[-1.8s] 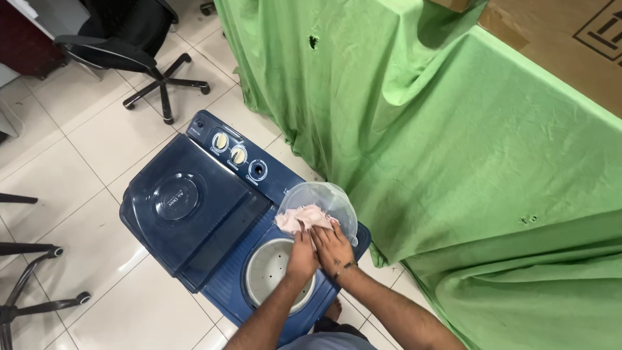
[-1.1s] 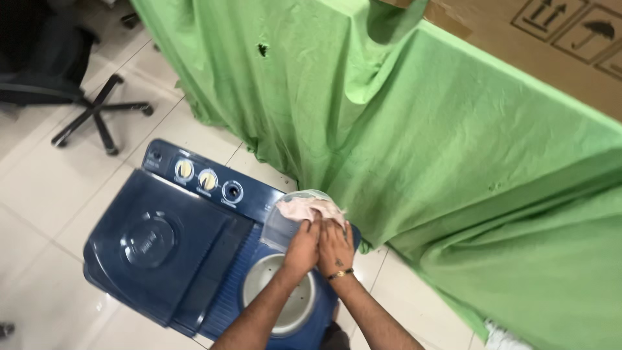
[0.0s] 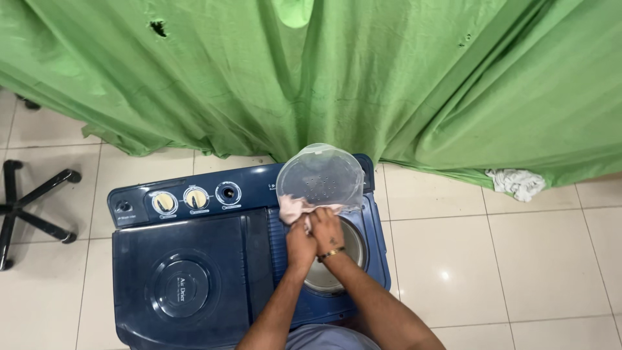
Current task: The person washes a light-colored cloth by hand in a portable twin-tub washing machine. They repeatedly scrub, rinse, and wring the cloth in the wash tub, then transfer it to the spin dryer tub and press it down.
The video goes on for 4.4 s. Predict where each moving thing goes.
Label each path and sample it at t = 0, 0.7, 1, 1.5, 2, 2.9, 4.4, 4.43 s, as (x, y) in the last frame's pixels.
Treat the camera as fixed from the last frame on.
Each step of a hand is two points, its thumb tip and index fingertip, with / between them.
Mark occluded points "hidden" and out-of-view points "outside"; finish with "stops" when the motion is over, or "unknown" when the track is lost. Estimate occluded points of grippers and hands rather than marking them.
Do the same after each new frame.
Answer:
light pink cloth: (301, 209) (352, 211) (355, 223) (358, 244) (337, 267) (317, 227) (279, 294) (279, 299)
left hand: (307, 232)/(307, 211) (356, 243)/(358, 218) (358, 253)/(361, 230) (360, 269)/(362, 263) (330, 295)/(331, 287) (312, 254)/(307, 233) (322, 326)/(286, 314) (322, 332)/(285, 321)
right hand: (311, 226)/(310, 216) (364, 241)/(364, 224) (361, 252)/(364, 231) (363, 272)/(364, 255) (337, 305)/(339, 296) (309, 225)/(309, 220) (295, 312)/(293, 299) (296, 318)/(296, 305)

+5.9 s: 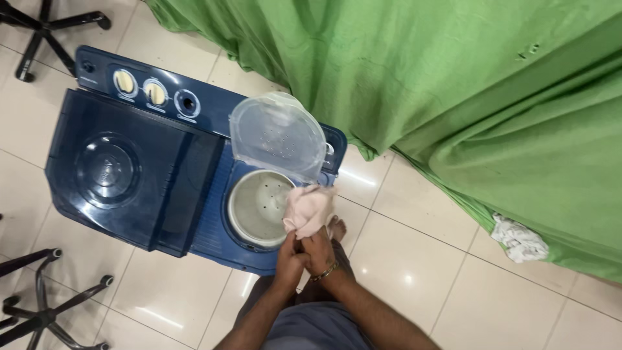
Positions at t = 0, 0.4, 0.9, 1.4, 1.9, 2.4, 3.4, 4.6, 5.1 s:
light pink cloth: (308, 209) (259, 153) (277, 191) (276, 176) (285, 179) (287, 183) (288, 179) (279, 185) (278, 182)
left hand: (309, 255)/(304, 223) (271, 167)/(264, 160) (250, 190)/(263, 188) (249, 172)/(262, 168) (264, 171)/(274, 172) (251, 173)/(263, 170) (244, 176)/(256, 172) (247, 179)/(258, 178) (252, 177)/(260, 173)
right hand: (299, 231)/(299, 214) (272, 178)/(270, 169) (282, 189)/(279, 181) (274, 170)/(277, 167) (280, 168)/(280, 168) (278, 168)/(279, 167) (292, 169)/(292, 168) (278, 173)/(276, 171) (270, 171)/(270, 170)

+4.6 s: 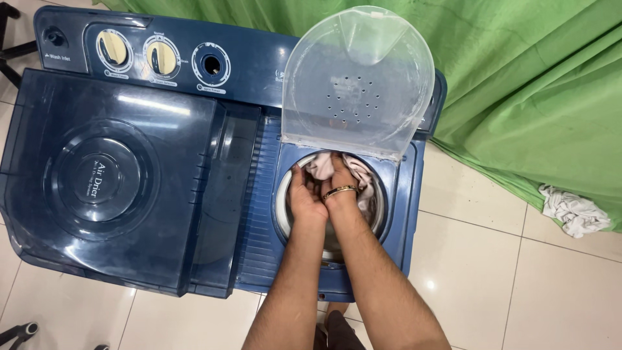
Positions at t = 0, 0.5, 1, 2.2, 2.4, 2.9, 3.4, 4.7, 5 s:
light pink cloth: (340, 170) (340, 164) (343, 167) (339, 166) (334, 163) (337, 167) (350, 165) (318, 179) (315, 176)
left hand: (295, 166)/(307, 163) (307, 160)/(314, 155) (300, 161)/(314, 159) (286, 165)/(294, 162) (295, 159)/(308, 154) (306, 166)/(301, 161) (284, 168)/(293, 168) (304, 184)/(305, 185) (305, 175)/(306, 168)
right hand: (337, 152)/(331, 151) (325, 151)/(322, 150) (325, 152)/(322, 157) (336, 147)/(334, 147) (310, 152)/(311, 153) (339, 151)/(335, 151) (355, 151)/(350, 150) (323, 181)/(335, 165) (314, 185)/(316, 169)

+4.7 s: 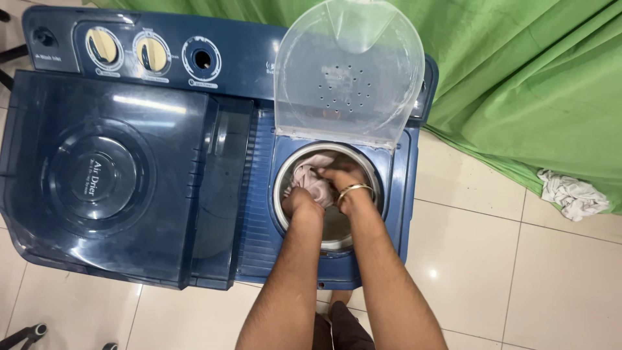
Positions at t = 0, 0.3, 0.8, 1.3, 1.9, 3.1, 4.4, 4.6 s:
light pink cloth: (312, 177) (308, 174) (308, 170) (299, 172) (309, 161) hidden hidden hidden
left hand: (298, 183)/(299, 183) (299, 174)/(299, 167) (277, 172)/(287, 162) (277, 173)/(280, 167) (281, 157)/(288, 152) (285, 167)/(285, 162) (285, 177)/(285, 170) (286, 175)/(285, 168)
right hand: (317, 179)/(328, 162) (308, 183)/(310, 167) (318, 163)/(317, 160) (305, 164)/(304, 164) (308, 157)/(305, 156) (304, 155)/(303, 153) (301, 149)/(300, 148) (302, 148)/(301, 148)

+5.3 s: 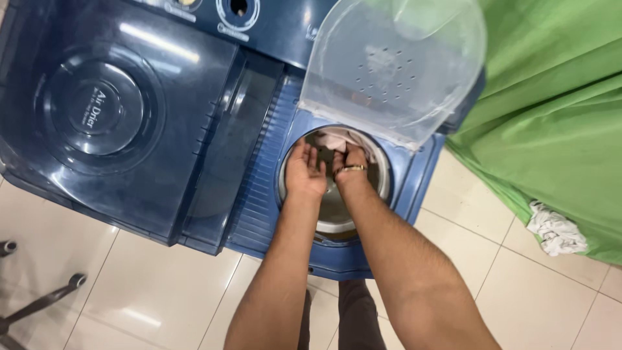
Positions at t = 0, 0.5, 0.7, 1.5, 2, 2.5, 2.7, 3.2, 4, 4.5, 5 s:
left hand: (299, 140)/(304, 141) (304, 146)/(303, 142) (305, 149)/(303, 144) (300, 141)/(302, 142) (318, 138)/(315, 135) (336, 125)/(336, 131) (332, 135)/(329, 134) (305, 141)/(305, 138) (323, 127)/(324, 129) (331, 145)/(323, 138) (323, 132)/(322, 135)
right hand: (348, 140)/(348, 136) (322, 127)/(321, 129) (318, 126)/(316, 128) (340, 142)/(339, 141) (326, 144)/(319, 146) (341, 142)/(337, 146) (343, 138)/(339, 145) (324, 128)/(320, 132) (338, 137)/(337, 135) (319, 140)/(318, 143) (323, 140)/(323, 144)

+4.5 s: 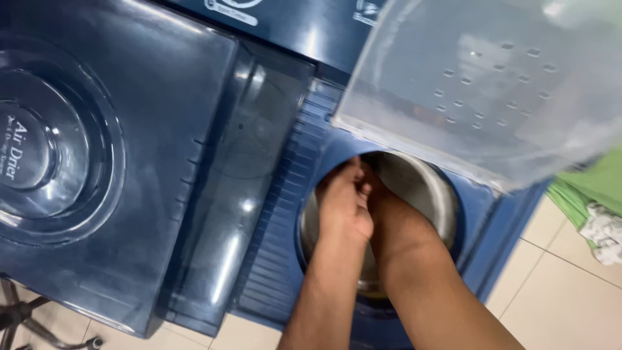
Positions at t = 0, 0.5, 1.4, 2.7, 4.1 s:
light pink cloth: (365, 148) (359, 152) (355, 147) (370, 151) (381, 154)
left hand: (354, 160)/(342, 152) (343, 144)/(342, 148) (314, 163)/(312, 152) (341, 139)/(356, 149) (364, 141)/(367, 141)
right hand: (334, 147)/(334, 151) (340, 148)/(340, 153) (349, 133)/(341, 134) (366, 141)/(353, 150) (366, 141)/(359, 147)

